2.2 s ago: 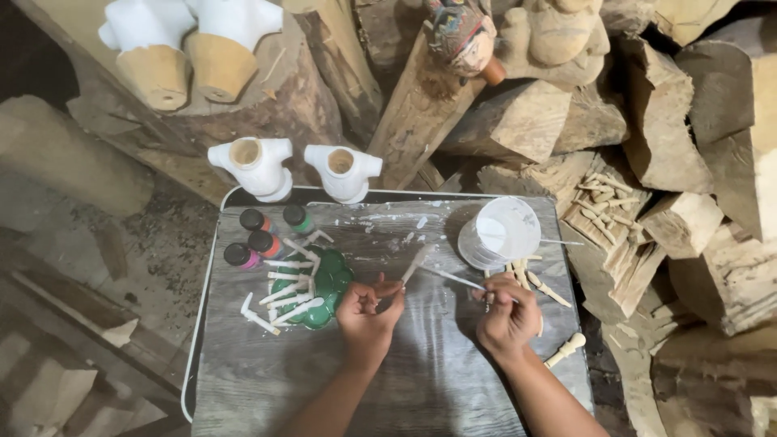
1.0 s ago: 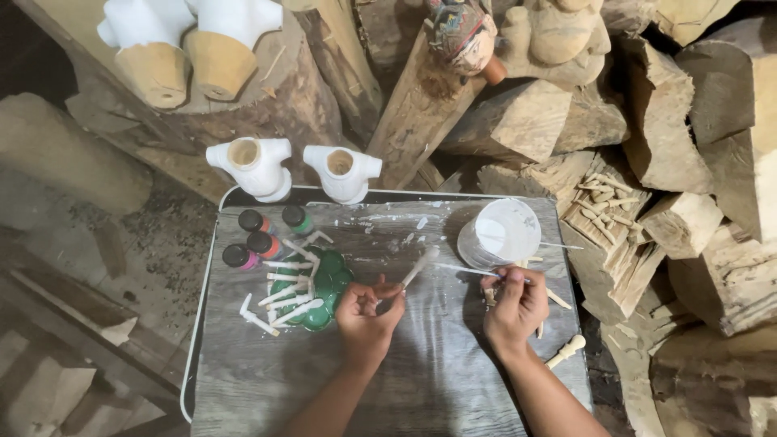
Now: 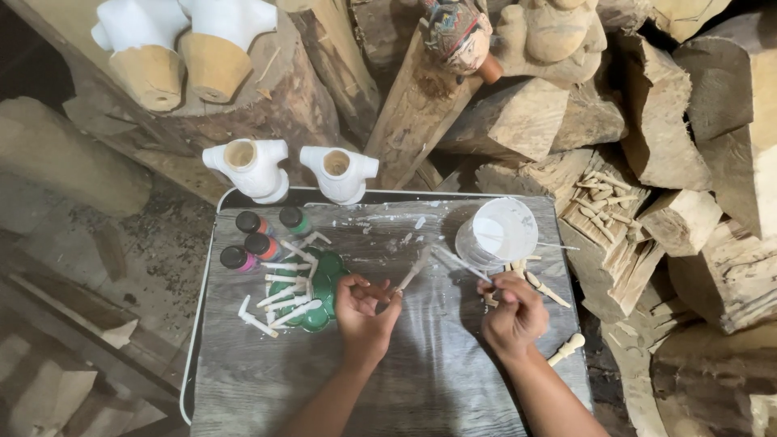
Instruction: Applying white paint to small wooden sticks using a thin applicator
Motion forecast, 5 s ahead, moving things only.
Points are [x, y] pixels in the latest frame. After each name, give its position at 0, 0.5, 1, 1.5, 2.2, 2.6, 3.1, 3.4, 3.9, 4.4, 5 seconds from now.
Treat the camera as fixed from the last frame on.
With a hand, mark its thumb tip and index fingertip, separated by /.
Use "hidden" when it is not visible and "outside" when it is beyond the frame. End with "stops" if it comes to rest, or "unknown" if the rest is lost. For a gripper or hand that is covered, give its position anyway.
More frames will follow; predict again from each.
thin blue-handled paintbrush: [474, 271] [463, 287] [470, 274] [470, 273] [462, 286] [451, 300] [457, 294] [459, 294] [461, 288] [516, 281] [513, 222]
right hand: [510, 297]/[500, 288] [500, 308]/[490, 304] [512, 294]/[503, 289] [507, 298]/[496, 289] [505, 302]/[493, 297] [498, 320]/[484, 314] [498, 315]/[487, 307] [500, 314]/[489, 307] [504, 309]/[492, 300] [553, 319]/[544, 301] [520, 263]/[518, 261]

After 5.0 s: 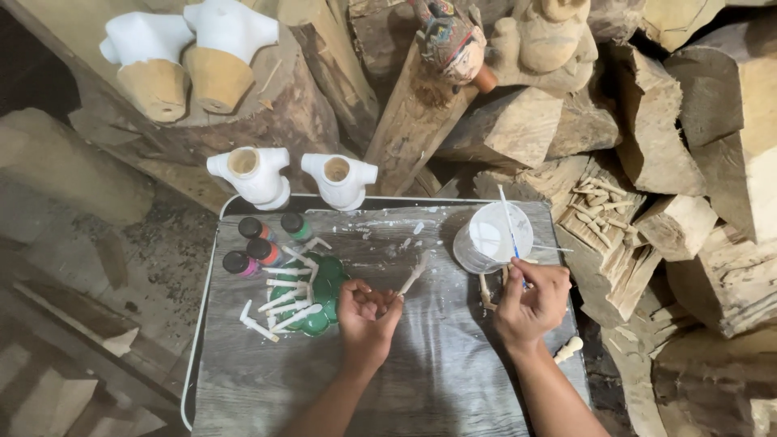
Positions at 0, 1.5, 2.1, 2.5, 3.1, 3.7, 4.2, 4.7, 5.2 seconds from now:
carved wooden puppet arm stick: [413, 277] [391, 280] [310, 316] [314, 316] [315, 317] stops
left hand: [399, 298]/[372, 293] [377, 314]/[346, 306] [299, 348]/[267, 351] [299, 343]/[265, 344] [301, 346]/[281, 343] [297, 348]/[282, 340] [300, 352]/[298, 339] [301, 357]/[298, 343] [304, 358]/[302, 343]
right hand: [517, 267]/[515, 265] [441, 282]/[442, 299] [439, 278]/[440, 295] [436, 283]/[434, 292] stops

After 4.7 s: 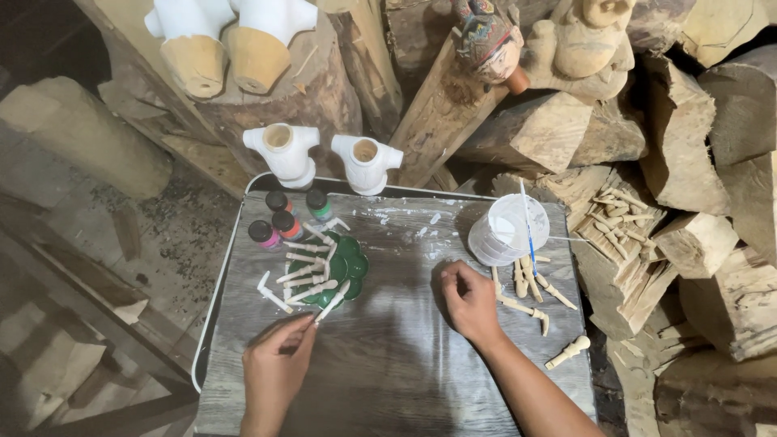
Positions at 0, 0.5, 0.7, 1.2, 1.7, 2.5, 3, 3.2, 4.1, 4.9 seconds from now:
left hand: [314, 332]/[313, 318] [317, 334]/[316, 319] [318, 330]/[317, 322] [327, 325]/[328, 329] [331, 329]/[330, 330] [323, 339]/[323, 328] [428, 296]/[429, 286] [428, 286]/[433, 278] stops
right hand: [446, 273]/[444, 282] [447, 272]/[444, 281] [448, 272]/[444, 282] [447, 274]/[445, 284] [446, 274]/[444, 284] [446, 275]/[442, 284] [447, 276]/[445, 283] [447, 276]/[441, 279] [441, 283]/[438, 283] [482, 299]/[486, 283]

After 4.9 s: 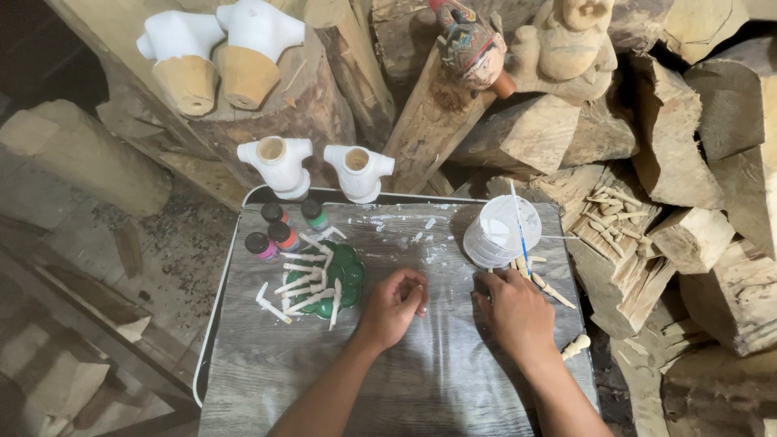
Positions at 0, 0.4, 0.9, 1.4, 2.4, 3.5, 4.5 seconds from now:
thin blue-handled paintbrush: [520, 228] [520, 228] [520, 228] [520, 228] [520, 228] [545, 248] [533, 245]
carved wooden puppet arm stick: [490, 272] [487, 293] [435, 291] [436, 290] [432, 275] stops
right hand: [478, 301]/[481, 285] [468, 301]/[483, 293] [442, 307]/[445, 298] [435, 298]/[443, 286] [461, 284]/[458, 274] [568, 272]/[559, 259] [547, 260]/[547, 250]

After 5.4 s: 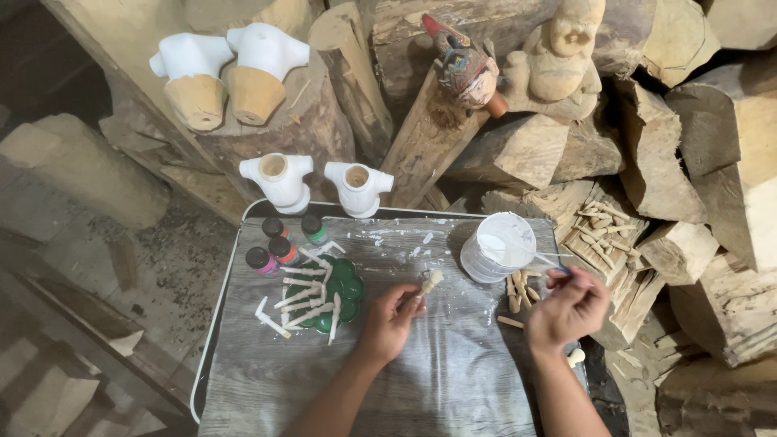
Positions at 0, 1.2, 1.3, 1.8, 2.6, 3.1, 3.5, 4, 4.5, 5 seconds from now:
thin blue-handled paintbrush: [554, 265] [485, 284] [484, 284] [493, 278] [477, 302] [486, 277] [482, 296] [481, 294] [486, 288] [482, 295]
right hand: [583, 283]/[575, 276] [537, 284]/[526, 284] [534, 284]/[524, 284] [545, 282]/[536, 281] [523, 324]/[512, 315] [542, 280]/[535, 282] [522, 316]/[512, 308] [528, 303]/[518, 299] stops

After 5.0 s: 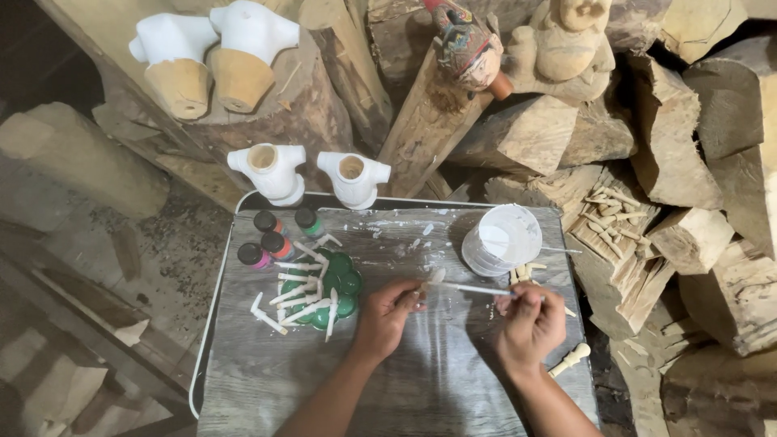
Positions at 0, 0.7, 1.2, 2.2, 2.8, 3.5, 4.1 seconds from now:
thin blue-handled paintbrush: [483, 290] [487, 287] [485, 286] [485, 289] [488, 285] [491, 275] [489, 277]
right hand: [533, 302]/[522, 296] [525, 309]/[518, 300] [538, 294]/[529, 291] [536, 305]/[526, 298] [535, 293]/[527, 290] [544, 289]/[536, 286] [541, 289]/[534, 287]

